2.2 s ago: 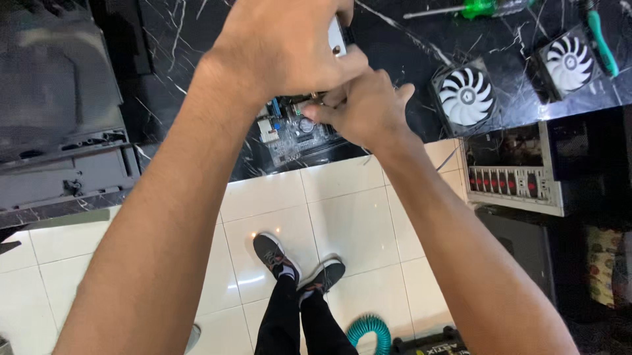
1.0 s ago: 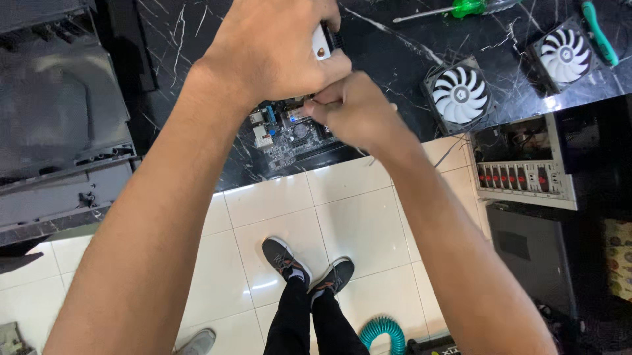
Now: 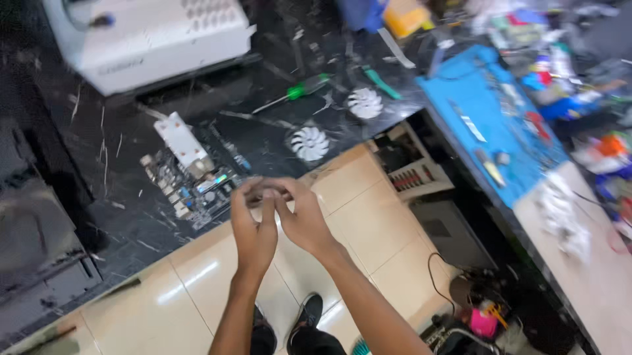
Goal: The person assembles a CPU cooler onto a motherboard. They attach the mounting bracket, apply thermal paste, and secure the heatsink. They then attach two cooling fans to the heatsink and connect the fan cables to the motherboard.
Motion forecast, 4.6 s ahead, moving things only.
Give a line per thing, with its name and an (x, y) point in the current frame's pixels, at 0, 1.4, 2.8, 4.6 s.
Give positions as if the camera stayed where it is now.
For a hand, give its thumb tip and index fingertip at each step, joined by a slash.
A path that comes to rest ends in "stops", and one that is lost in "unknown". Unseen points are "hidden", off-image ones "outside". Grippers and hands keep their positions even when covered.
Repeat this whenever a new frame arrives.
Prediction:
motherboard with tower heatsink: (194, 173) (194, 173) (194, 173) (263, 159)
thin metal spatula tool: hidden hidden (348, 93) (298, 151)
left hand: (271, 193)/(264, 181) (471, 55)/(464, 51) (331, 111)/(334, 109) (266, 115)/(257, 102)
right hand: (274, 191)/(263, 181) (481, 41)/(481, 36) (352, 100)/(343, 115) (277, 148)/(298, 155)

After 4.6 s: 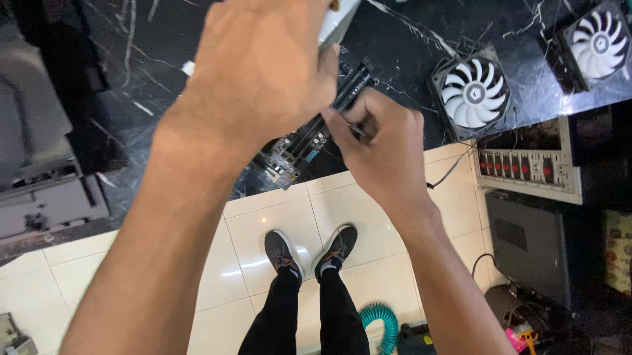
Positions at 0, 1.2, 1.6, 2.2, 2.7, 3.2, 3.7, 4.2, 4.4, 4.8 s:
motherboard with tower heatsink: (296, 128) (293, 113) (296, 114) (299, 120) (295, 121) (299, 125) (292, 127) (291, 119) (292, 123) (299, 125)
thin metal spatula tool: (359, 130) (358, 133) (350, 127) (349, 134) (350, 132) (360, 121) (325, 115) (404, 101) (400, 89) (396, 102)
left hand: (327, 47)/(320, 14) (328, 78)/(316, 48) (333, 82)/(313, 60) (338, 36)/(286, 34) (339, 48)/(297, 39) (339, 93)/(331, 65) (337, 100)/(329, 68) (303, 92)/(325, 59) (342, 90)/outside (338, 94)/(322, 75)
right hand: (327, 111)/(357, 139) (331, 130)/(349, 137) (331, 128)/(349, 132) (328, 133)/(349, 146) (333, 128)/(350, 135) (334, 127)/(333, 122) (305, 135)/(309, 118) (403, 110)/(400, 104) (395, 97)/(402, 95) (375, 106)/(391, 108)

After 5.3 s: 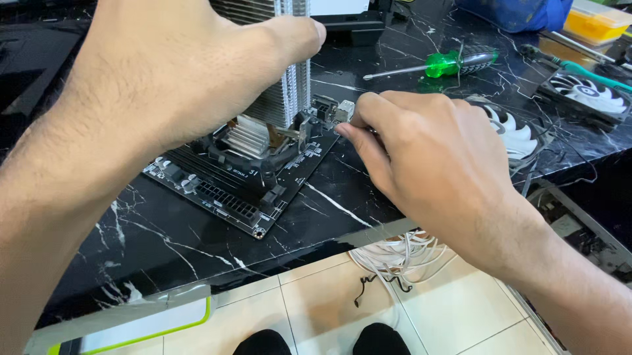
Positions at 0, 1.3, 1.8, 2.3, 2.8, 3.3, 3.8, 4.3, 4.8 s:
motherboard with tower heatsink: (252, 140) (256, 135) (265, 134) (262, 134) (261, 137) (255, 134) (259, 131) (241, 131) (242, 129)
thin metal spatula tool: hidden (475, 32) (436, 142) (434, 126) outside (485, 113) (500, 134) (422, 41) (435, 31)
left hand: (294, 37)/(251, 49) (310, 27)/(292, 6) (315, 25)/outside (313, 25)/outside (309, 25)/outside (315, 36)/outside (312, 33)/outside (294, 50)/outside (292, 49)/outside
right hand: (345, 126)/(379, 137) (420, 66)/(435, 63) (407, 127)/(435, 142) (400, 95)/(428, 126) (425, 26)/(452, 57) (450, 145)/(450, 127) (477, 169)/(472, 158) (389, 78)/(382, 75) (394, 75)/(379, 87)

